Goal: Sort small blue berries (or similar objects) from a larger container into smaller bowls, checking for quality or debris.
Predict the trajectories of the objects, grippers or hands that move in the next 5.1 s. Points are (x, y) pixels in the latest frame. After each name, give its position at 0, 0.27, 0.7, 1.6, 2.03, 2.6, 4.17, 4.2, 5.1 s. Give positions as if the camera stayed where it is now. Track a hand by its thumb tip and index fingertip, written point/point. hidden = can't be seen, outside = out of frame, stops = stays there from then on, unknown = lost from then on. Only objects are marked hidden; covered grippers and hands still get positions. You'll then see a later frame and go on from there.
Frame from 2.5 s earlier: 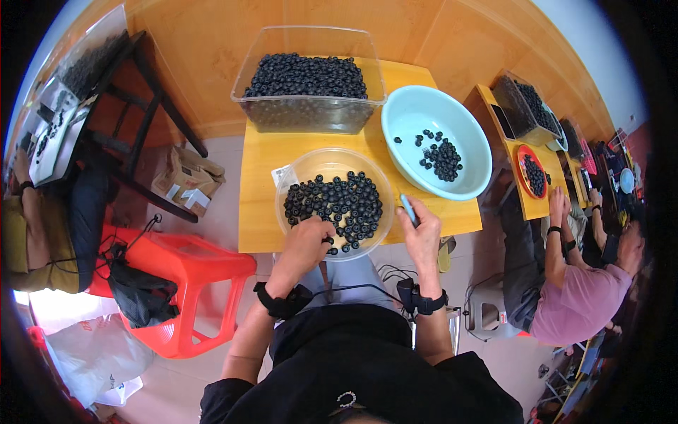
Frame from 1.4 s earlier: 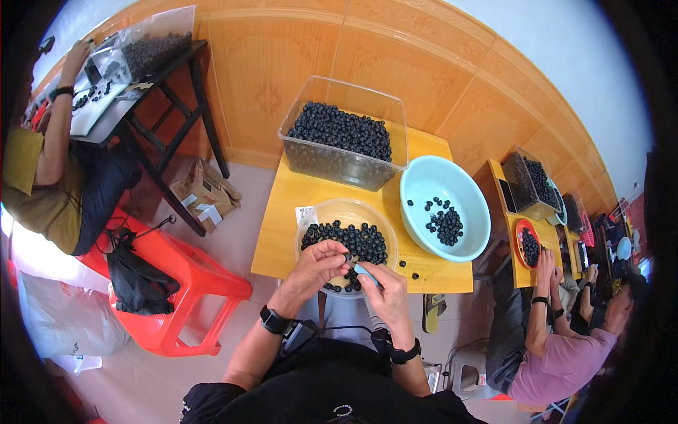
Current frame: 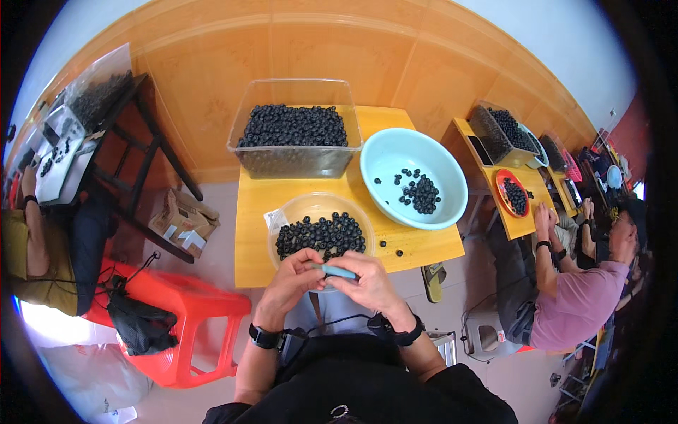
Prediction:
small knife with light blue handle: (337, 271) (405, 205) (387, 239) (368, 254) (344, 266) (342, 268) (424, 212) (418, 214) (380, 253)
left hand: (320, 271)/(319, 261) (300, 255)/(302, 249) (323, 269)/(325, 260) (320, 257)/(323, 247) (317, 258)/(321, 247) (317, 260)/(318, 255) (302, 258)/(303, 253) (303, 258)/(303, 254) (321, 266)/(324, 257)
right hand: (331, 280)/(330, 265) (394, 214)/(401, 202) (382, 243)/(384, 235) (364, 260)/(365, 252) (341, 273)/(342, 262) (339, 274)/(340, 262) (414, 214)/(422, 200) (411, 220)/(417, 206) (375, 258)/(376, 251)

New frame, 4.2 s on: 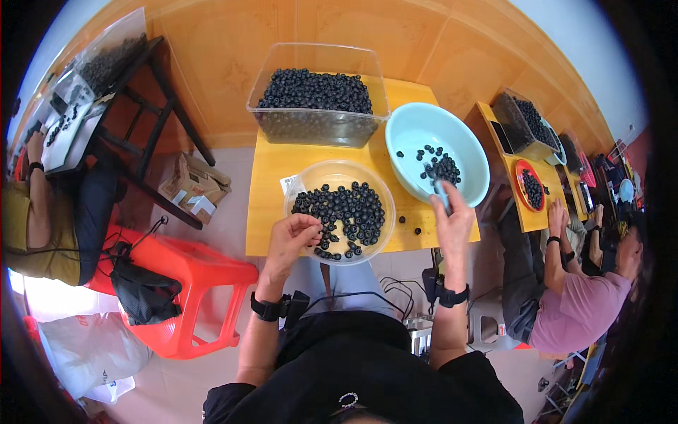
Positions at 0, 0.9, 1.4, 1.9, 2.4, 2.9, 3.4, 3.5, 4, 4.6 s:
small knife with light blue handle: (441, 193) (398, 230) (368, 242) (364, 244) (360, 245) (353, 240) (366, 234) (355, 242) (448, 185) (386, 228)
left hand: (319, 228)/(320, 224) (336, 238)/(340, 229) (333, 232)/(338, 224) (334, 234)/(338, 226) (335, 236)/(338, 228) (328, 232)/(329, 226) (335, 237)/(336, 228) (338, 241)/(338, 230) (322, 230)/(322, 224) (296, 225)/(289, 208)
right hand: (433, 198)/(441, 185) (393, 234)/(395, 227) (364, 248)/(365, 234) unknown

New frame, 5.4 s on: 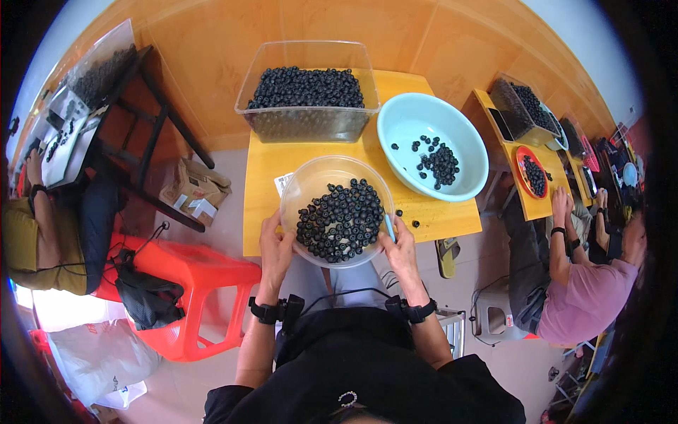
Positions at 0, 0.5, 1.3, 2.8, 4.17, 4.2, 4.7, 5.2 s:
small knife with light blue handle: (390, 226) (389, 225) (389, 225) (352, 237) (351, 238) (351, 238) (373, 222) (375, 216)
left hand: (291, 231)/(284, 207) (327, 243)/(324, 236) (336, 229)/(337, 233) (330, 226)/(337, 217) (328, 229)/(334, 222) (328, 230)/(334, 222) (325, 230)/(332, 223) (333, 232)/(335, 222)
right hand: (382, 235)/(384, 218) (380, 233)/(383, 217) (381, 233)/(383, 216) (356, 245)/(355, 229) (356, 246)/(354, 229) (356, 246)/(354, 229) (377, 230)/(376, 216) (374, 222)/(377, 212)

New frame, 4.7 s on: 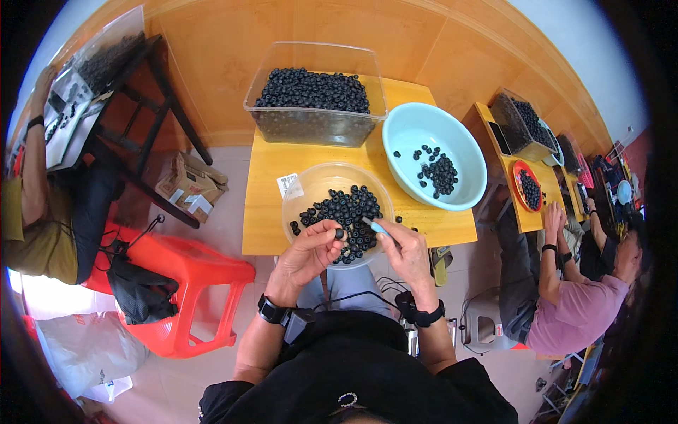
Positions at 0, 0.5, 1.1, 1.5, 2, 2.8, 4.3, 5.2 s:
small knife with light blue handle: (376, 227) (378, 221) (401, 224) (400, 229) (397, 233) (360, 243) (365, 245) (399, 273)
left hand: (329, 232)/(336, 226) (336, 234)/(338, 225) (348, 237)/(347, 226) (360, 226)/(364, 215) (347, 228)/(352, 219) (337, 231)/(342, 222) (345, 245)/(345, 236) (292, 271)/(293, 271)
right hand: (380, 235)/(379, 222) (377, 227)/(380, 217) (397, 230)/(400, 222) (397, 235)/(399, 227) (392, 238)/(393, 231) (358, 248)/(359, 238) (359, 247)/(363, 234) (392, 272)/(392, 268)

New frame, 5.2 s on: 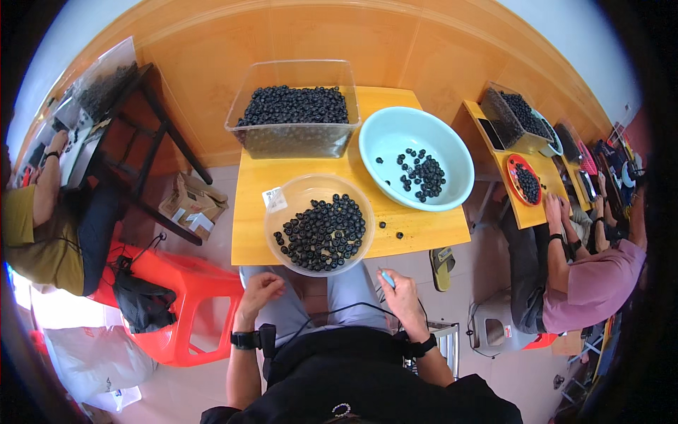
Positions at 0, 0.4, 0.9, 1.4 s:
small knife with light blue handle: (388, 279) (377, 295) (368, 296) (348, 310)
left hand: (282, 281)/(284, 281) (327, 322)/(330, 317) (327, 334)/(334, 322) (324, 337)/(332, 324)
right hand: (380, 278)/(381, 274) (372, 294)/(373, 289) (365, 298)/(365, 290) (341, 310)/(341, 302)

